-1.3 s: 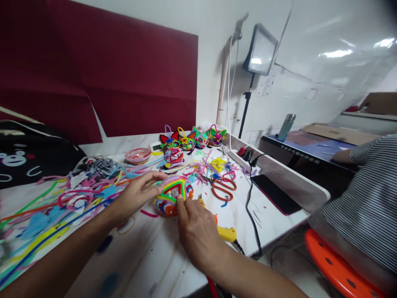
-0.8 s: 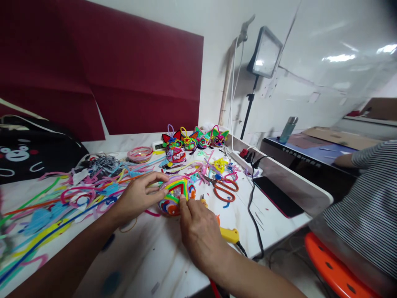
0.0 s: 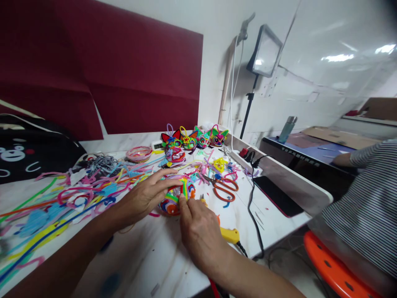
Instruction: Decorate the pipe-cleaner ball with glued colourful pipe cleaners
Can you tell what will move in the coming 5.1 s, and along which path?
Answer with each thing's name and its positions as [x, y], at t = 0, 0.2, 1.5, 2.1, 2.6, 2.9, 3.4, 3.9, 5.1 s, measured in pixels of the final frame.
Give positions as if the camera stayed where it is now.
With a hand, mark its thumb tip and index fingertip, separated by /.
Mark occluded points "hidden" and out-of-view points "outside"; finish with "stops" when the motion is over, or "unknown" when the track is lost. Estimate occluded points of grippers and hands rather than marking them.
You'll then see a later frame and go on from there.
yellow hot glue gun: [227, 233] [227, 233] [203, 223] [206, 224] [205, 222] [213, 222] [217, 215] [216, 228] [219, 211]
long red pipe cleaner: [215, 289] [215, 289] [191, 244] [192, 246] [191, 246] [191, 240] [189, 234] stops
left hand: [168, 189]/[182, 185] [170, 194]/[184, 192] [170, 197]/[185, 192] [170, 195]/[185, 190] [168, 195]/[184, 191] [167, 195]/[184, 190] [169, 200]/[186, 193] stops
right hand: [188, 211]/[178, 205] [187, 211]/[179, 204] [210, 226]/[200, 223] [224, 237]/[213, 222] [220, 238]/[212, 222] [228, 236]/[218, 220] [220, 241]/[214, 216] [217, 251]/[212, 228] [222, 235]/[216, 220]

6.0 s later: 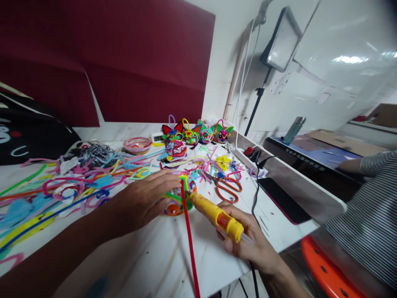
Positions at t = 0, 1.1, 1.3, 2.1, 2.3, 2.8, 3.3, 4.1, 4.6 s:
yellow hot glue gun: [217, 216] [211, 214] [208, 214] [205, 216] [206, 216] [207, 218] [209, 222] [210, 219] [207, 207]
right hand: [223, 247]/[215, 223] [216, 247]/[209, 222] [210, 244]/[205, 221] [204, 240]/[203, 221] [205, 242]/[203, 223] [207, 247]/[205, 226] [209, 249]/[206, 230] [212, 249]/[208, 230] [208, 235]/[207, 223]

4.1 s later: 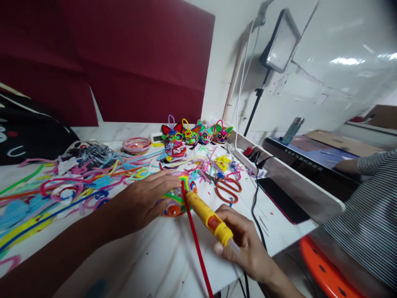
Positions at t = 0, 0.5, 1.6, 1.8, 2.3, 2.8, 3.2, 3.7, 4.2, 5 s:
yellow hot glue gun: [210, 219] [208, 207] [213, 224] [214, 227] [213, 231] [213, 231] [214, 229] [218, 226] [221, 225] [234, 219]
left hand: [168, 198]/[182, 187] [168, 197]/[181, 188] [169, 198]/[182, 187] [168, 199]/[183, 188] [167, 197]/[185, 194] [166, 198]/[185, 195] stops
right hand: [213, 250]/[209, 231] [209, 236]/[207, 224] [216, 257]/[213, 238] [216, 259]/[212, 240] [215, 263]/[212, 242] [215, 266]/[213, 245] [217, 261]/[211, 237] [222, 260]/[216, 241] [227, 257]/[218, 242] [237, 244]/[233, 223]

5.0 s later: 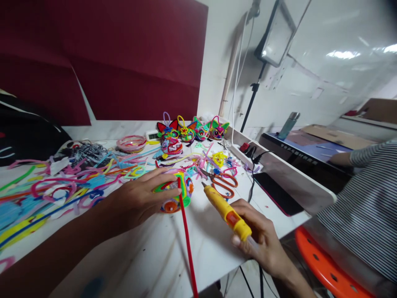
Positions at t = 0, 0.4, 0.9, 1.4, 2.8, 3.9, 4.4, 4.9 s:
yellow hot glue gun: [228, 214] [213, 211] [209, 218] stops
long red pipe cleaner: [187, 238] [189, 242] [188, 245] [186, 234] [185, 234] [183, 237] [181, 228] [180, 220]
left hand: [160, 197]/[179, 194] [162, 196]/[178, 191] [163, 195]/[180, 193] [162, 196]/[177, 192] [161, 194]/[179, 191] [160, 186]/[174, 174] [161, 188]/[173, 175] [156, 190]/[170, 176]
right hand: [231, 238]/[227, 218] [219, 222]/[215, 207] [205, 205]/[192, 190] [190, 195]/[177, 185] [189, 202]/[179, 193] [188, 200]/[180, 189] [186, 200]/[179, 187] [183, 204]/[178, 187]

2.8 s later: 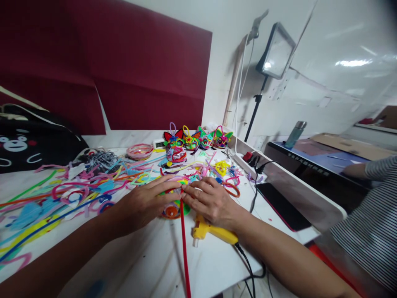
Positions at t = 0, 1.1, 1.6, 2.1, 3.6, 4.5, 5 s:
multicoloured pipe-cleaner ball: [174, 204] [171, 200] [173, 199] stops
long red pipe cleaner: [184, 242] [181, 245] [181, 236] [180, 228] stops
left hand: [163, 201]/[181, 198] [162, 193]/[176, 182] [164, 195]/[176, 182] [159, 197]/[173, 183] stops
right hand: [189, 210]/[180, 201] [188, 208]/[181, 196] [186, 207]/[180, 194] [184, 212]/[180, 194] [187, 204]/[180, 191] stops

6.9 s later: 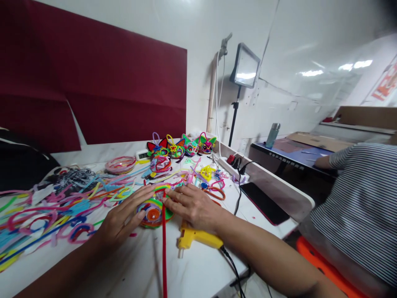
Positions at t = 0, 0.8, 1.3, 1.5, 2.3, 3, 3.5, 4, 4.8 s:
long red pipe cleaner: [164, 244] [165, 248] [166, 248] [167, 249] [166, 250] [167, 254] [164, 253] stops
right hand: [172, 216]/[163, 201] [174, 216]/[163, 201] [179, 212]/[165, 202] [176, 214]/[164, 203] [177, 216]/[162, 203] [185, 202]/[168, 196] [168, 198]/[168, 182] [164, 198]/[167, 181] [163, 198]/[167, 180]

